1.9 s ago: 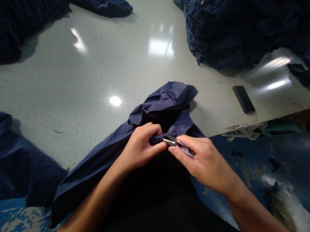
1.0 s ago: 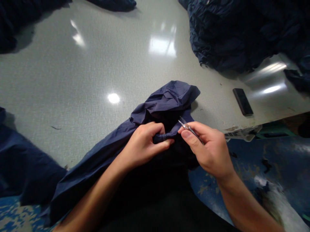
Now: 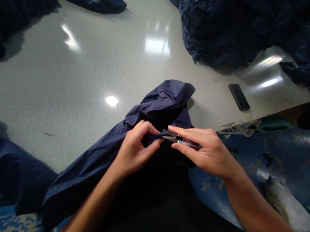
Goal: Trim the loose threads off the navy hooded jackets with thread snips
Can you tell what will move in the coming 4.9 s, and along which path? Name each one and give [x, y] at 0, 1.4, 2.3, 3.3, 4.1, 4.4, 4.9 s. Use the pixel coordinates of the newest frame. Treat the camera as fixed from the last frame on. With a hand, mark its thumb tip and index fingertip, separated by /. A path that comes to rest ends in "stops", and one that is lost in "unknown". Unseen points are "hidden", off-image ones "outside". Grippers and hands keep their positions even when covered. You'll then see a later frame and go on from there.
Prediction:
metal thread snips: [178, 139] [176, 137] [178, 138] [187, 127] [182, 131] [186, 129] [190, 127]
navy hooded jacket: [145, 137] [146, 136] [147, 136] [145, 139] [148, 137] [150, 136] [153, 135]
left hand: [160, 139]/[157, 139] [161, 140]/[160, 141] [162, 140]/[159, 140] [161, 140]/[159, 123] [157, 136]/[155, 125] [165, 137]/[163, 123] [169, 134]/[170, 128]
right hand: [175, 145]/[168, 129] [173, 144]/[161, 133] [174, 145]/[164, 132] [169, 130]/[169, 132] [165, 134]/[170, 135] [170, 135]/[169, 132] [179, 130]/[173, 127]

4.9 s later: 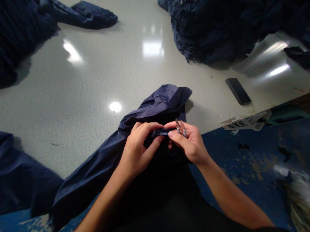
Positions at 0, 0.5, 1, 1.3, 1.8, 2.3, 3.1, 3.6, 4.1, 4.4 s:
metal thread snips: [181, 128] [176, 129] [172, 135] [170, 135] [167, 135] [176, 131] [192, 139] [144, 86] [184, 108] [191, 78]
navy hooded jacket: [145, 139] [148, 137] [148, 137] [146, 138] [146, 138] [146, 137] [150, 141] [138, 133] [135, 127] [145, 121]
left hand: [161, 136]/[162, 130] [161, 134]/[159, 135] [160, 136]/[159, 132] [159, 136]/[159, 126] [159, 137]/[158, 124] [154, 140]/[157, 136] [159, 156]/[158, 151] [128, 77]/[123, 70] [98, 45]/[92, 39] [159, 111]/[162, 100]
right hand: [169, 132]/[165, 129] [170, 133]/[171, 127] [168, 140]/[170, 135] [165, 139]/[167, 135] [164, 138]/[164, 135] [173, 133]/[169, 124] [173, 139]/[187, 150] [141, 90]/[146, 91] [176, 110]/[187, 113] [189, 84]/[192, 85]

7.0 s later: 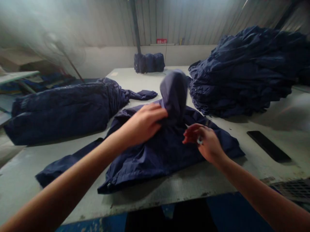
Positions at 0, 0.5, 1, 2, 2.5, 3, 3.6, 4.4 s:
metal thread snips: [199, 139] [209, 188] [239, 145] [265, 123] [205, 162] [201, 170] [195, 180] [200, 171]
navy hooded jacket: [157, 145] [161, 162] [155, 153] [163, 177] [159, 163] [158, 156] [157, 158] [160, 162]
left hand: [159, 121]/[165, 120] [151, 191]/[152, 184] [149, 77]/[152, 80] [174, 192]/[173, 173] [145, 190]/[144, 178] [134, 121]/[130, 114] [125, 205]/[128, 182] [107, 219]/[125, 195]
right hand: [192, 128]/[185, 131] [198, 181]/[188, 180] [216, 141]/[208, 149] [219, 124]/[220, 115] [193, 163]/[196, 155] [185, 143]/[187, 137] [194, 200]/[193, 172] [206, 177]/[199, 167]

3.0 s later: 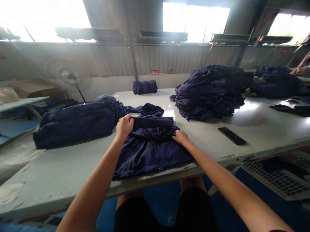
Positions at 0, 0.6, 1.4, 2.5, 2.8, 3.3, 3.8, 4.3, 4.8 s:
metal thread snips: [182, 150] [179, 158] [184, 155] [186, 162] [187, 160] stops
navy hooded jacket: [153, 145] [151, 144] [154, 148] [152, 151] stops
left hand: [136, 119]/[133, 115] [129, 177]/[131, 161] [116, 188]/[130, 168] [116, 188]/[127, 171] stops
right hand: [172, 136]/[174, 132] [178, 170]/[178, 154] [189, 159]/[183, 152] [190, 167]/[184, 161] [189, 167]/[185, 161] stops

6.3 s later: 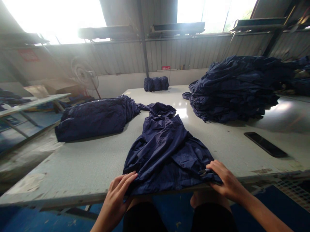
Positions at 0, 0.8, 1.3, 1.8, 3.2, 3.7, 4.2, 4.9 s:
metal thread snips: [206, 171] [206, 172] [207, 171] [207, 172] hidden hidden [223, 139] [119, 123]
navy hooded jacket: [166, 155] [166, 157] [165, 158] [164, 158] hidden outside [229, 63] hidden

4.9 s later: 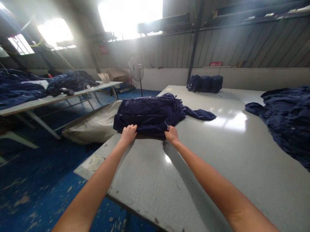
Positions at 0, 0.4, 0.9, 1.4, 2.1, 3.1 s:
metal thread snips: [167, 128] [245, 150] [223, 201] outside [284, 223] [261, 216]
navy hooded jacket: [148, 119] [165, 148] [183, 167] [245, 197] [247, 190] [239, 188]
left hand: [142, 132]/[141, 127] [162, 189]/[160, 191] [185, 200]/[179, 186] [206, 221]/[206, 211] outside/[224, 230] [199, 208]/[200, 205]
right hand: [163, 130]/[165, 127] [229, 147]/[231, 153] [216, 191]/[220, 200] [294, 231]/[273, 216] [276, 221]/[278, 224] [260, 217]/[259, 216]

